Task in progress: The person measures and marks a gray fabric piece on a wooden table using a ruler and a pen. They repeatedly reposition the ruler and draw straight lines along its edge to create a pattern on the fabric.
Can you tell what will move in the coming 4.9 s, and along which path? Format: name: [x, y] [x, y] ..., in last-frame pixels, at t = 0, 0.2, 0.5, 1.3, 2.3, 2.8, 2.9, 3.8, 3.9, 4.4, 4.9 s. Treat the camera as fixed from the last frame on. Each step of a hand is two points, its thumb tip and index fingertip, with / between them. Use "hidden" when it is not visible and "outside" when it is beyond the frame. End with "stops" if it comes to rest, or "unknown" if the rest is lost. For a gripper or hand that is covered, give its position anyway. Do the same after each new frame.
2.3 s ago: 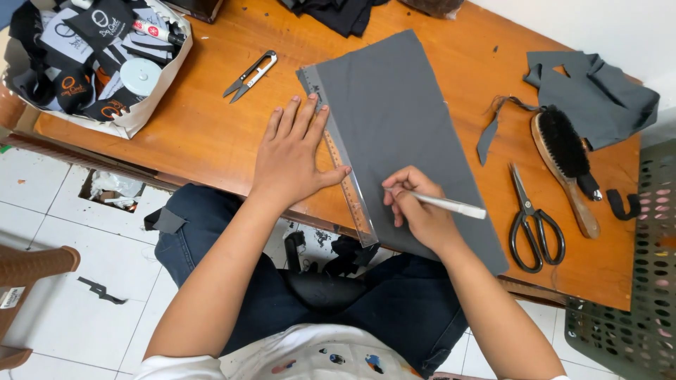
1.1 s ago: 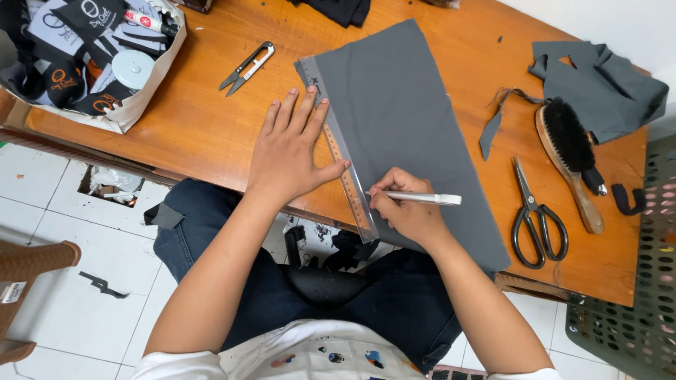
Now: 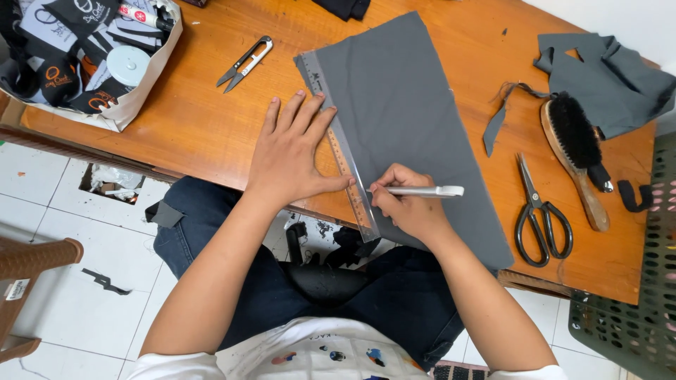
silver pen: [417, 191] [413, 169] [393, 125] [349, 8] [410, 172] [381, 94] [369, 67] [356, 47] [353, 44] [377, 86] [417, 206]
right hand: [373, 188]/[373, 191] [371, 178]/[376, 184] [355, 145]/[364, 153] [316, 39]/[325, 48] [369, 179]/[376, 189] [339, 111]/[352, 124] [330, 88]/[343, 99] [322, 45]/[328, 55] [320, 42]/[324, 53] [337, 86]/[345, 97] [377, 198]/[383, 207]

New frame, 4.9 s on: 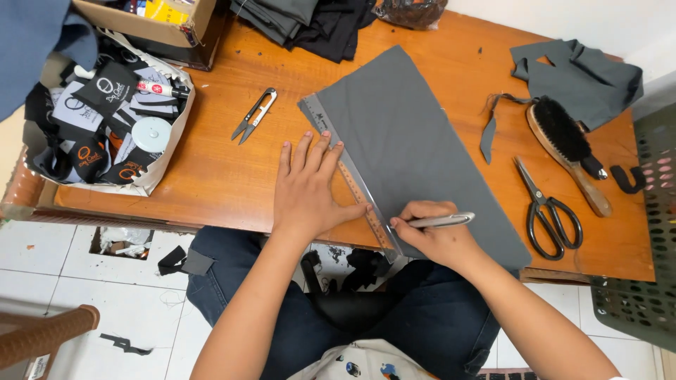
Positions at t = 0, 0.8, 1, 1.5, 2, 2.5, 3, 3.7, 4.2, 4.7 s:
gray fabric piece: [409, 160] [409, 160] [411, 159] [412, 148] [422, 166] [414, 163] [427, 154] [425, 160] stops
clear plastic ruler: [352, 177] [353, 179] [356, 176] [351, 140] [336, 137] [323, 138] [314, 133] [305, 126] [295, 146] [374, 185]
silver pen: [433, 222] [466, 236] [445, 219] [432, 185] [446, 236] [439, 158] [463, 166] [497, 201] [511, 203] [393, 313]
left hand: [369, 209]/[340, 146] [372, 211]/[342, 148] [370, 205]/[342, 143] [363, 171]/[353, 105] [347, 165]/[357, 123] [325, 146]/[332, 110] [327, 132]/[297, 119] [311, 126]/[297, 126] [298, 147]/[286, 149] [375, 177]/[366, 158]
right hand: [394, 219]/[401, 228] [436, 208]/[423, 205] [413, 213]/[420, 200] [408, 176]/[416, 165] [418, 227]/[425, 209] [417, 150]/[429, 136] [440, 153]/[455, 144] [467, 190]/[474, 180] [479, 186]/[486, 178] [358, 294]/[377, 293]

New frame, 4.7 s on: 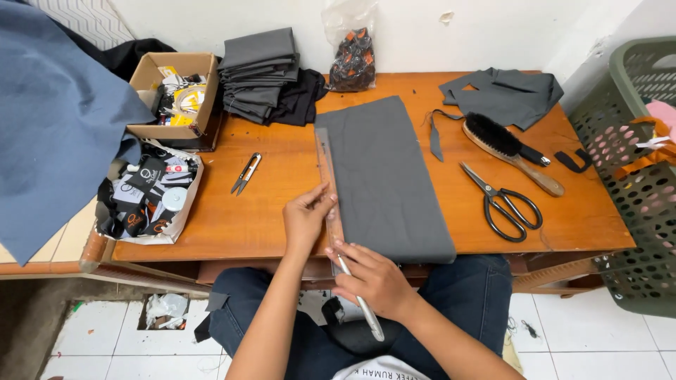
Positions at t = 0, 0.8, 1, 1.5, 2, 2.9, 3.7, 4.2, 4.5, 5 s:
silver pen: [360, 298] [350, 299] [350, 300] [351, 301] [351, 301] [373, 284] [391, 219] [361, 276] [357, 278] [357, 285]
left hand: [334, 196]/[328, 185] [338, 208]/[335, 198] [335, 207]/[332, 199] [331, 211]/[334, 198] [331, 212]/[334, 200] [330, 213]/[334, 201] [331, 193]/[336, 184] [332, 191]/[335, 181] [334, 194]/[335, 183] [337, 198]/[333, 181]
right hand: [330, 287]/[343, 282] [335, 282]/[339, 281] [336, 283]/[340, 282] [337, 282]/[339, 281] [336, 284]/[340, 284] [354, 263]/[367, 267] [378, 208]/[386, 205] [337, 272]/[349, 258] [345, 262]/[349, 264] [347, 267]/[348, 270]

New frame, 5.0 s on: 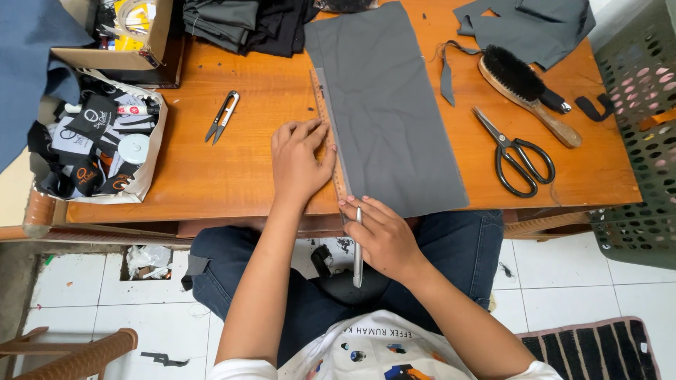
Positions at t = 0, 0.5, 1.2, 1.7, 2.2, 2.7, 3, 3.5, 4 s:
clear plastic ruler: [334, 147] [337, 157] stops
silver pen: [358, 248] [365, 259] stops
right hand: [347, 228]/[348, 231] [354, 240]/[354, 242] [350, 245]/[353, 247] [352, 246]/[354, 247] stops

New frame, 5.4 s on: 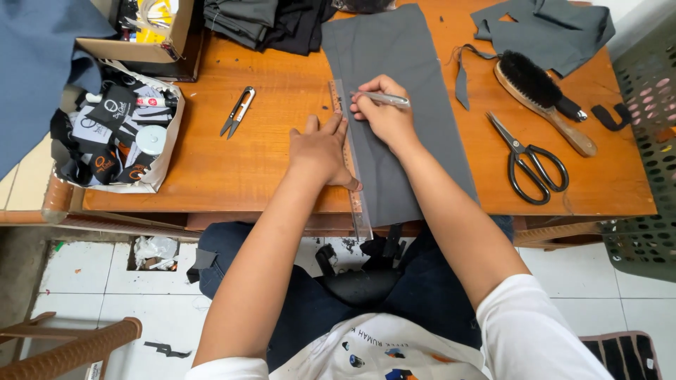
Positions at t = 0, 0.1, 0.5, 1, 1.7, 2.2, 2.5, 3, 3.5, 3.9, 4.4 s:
gray fabric piece: [414, 116] [414, 116] [414, 116] [414, 116] [414, 116] [414, 116] [414, 116] [401, 121] [405, 125] stops
clear plastic ruler: [351, 158] [350, 158] [350, 157] [351, 157] [351, 157] [351, 156] [352, 158] [335, 168] [331, 169] [339, 177] [359, 177]
silver pen: [381, 98] [378, 90] [374, 83] [373, 110] [399, 194] [409, 262] [440, 215] [432, 217] [401, 259] [374, 276] [386, 273]
left hand: [357, 188]/[343, 123] [356, 190]/[342, 124] [363, 189]/[344, 119] [362, 189]/[345, 121] [351, 185]/[343, 125] [361, 189]/[346, 120] [363, 189]/[347, 121] [344, 201]/[330, 131] [331, 171]/[323, 134] [333, 177]/[324, 131] [356, 182]/[348, 136]
right hand: [360, 98]/[359, 91] [357, 92]/[356, 87] [352, 84]/[354, 85] [355, 107]/[356, 111] [375, 190]/[375, 188] [382, 267]/[385, 272] [420, 206]/[416, 192] [407, 217]/[414, 199] [370, 264]/[381, 246] [353, 259]/[352, 263] [374, 262]/[375, 265]

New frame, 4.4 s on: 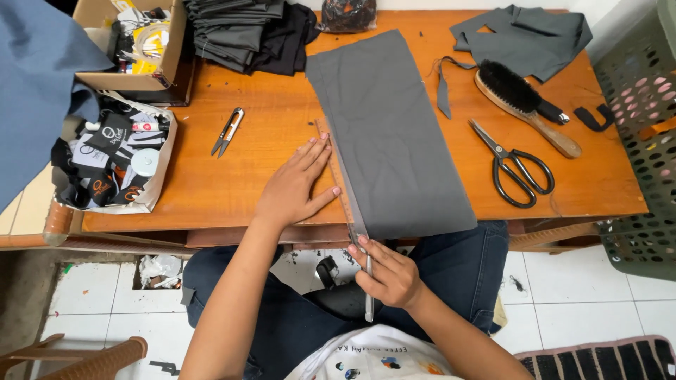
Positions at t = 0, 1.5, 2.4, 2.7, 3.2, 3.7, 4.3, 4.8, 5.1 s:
clear plastic ruler: [341, 190] [345, 194] [348, 193] [347, 191] [346, 191] [346, 197] [346, 147] [334, 160] [329, 161]
silver pen: [369, 283] [364, 292] [368, 291] [370, 291] [369, 290] [399, 147] [398, 101] [384, 59] [355, 47]
left hand: [340, 195]/[331, 151] [338, 198]/[332, 153] [343, 198]/[335, 153] [342, 198]/[335, 153] [342, 198]/[334, 153] [349, 190]/[334, 148] [346, 138]/[341, 96] [340, 130]/[334, 98] [337, 132]/[331, 96]
right hand: [356, 272]/[358, 275] [351, 273]/[352, 279] [357, 268]/[359, 279] [357, 267]/[359, 278] [352, 273]/[357, 278] [380, 150]/[392, 140] [379, 105]/[391, 89] [368, 54]/[378, 46] [343, 50]/[349, 39]

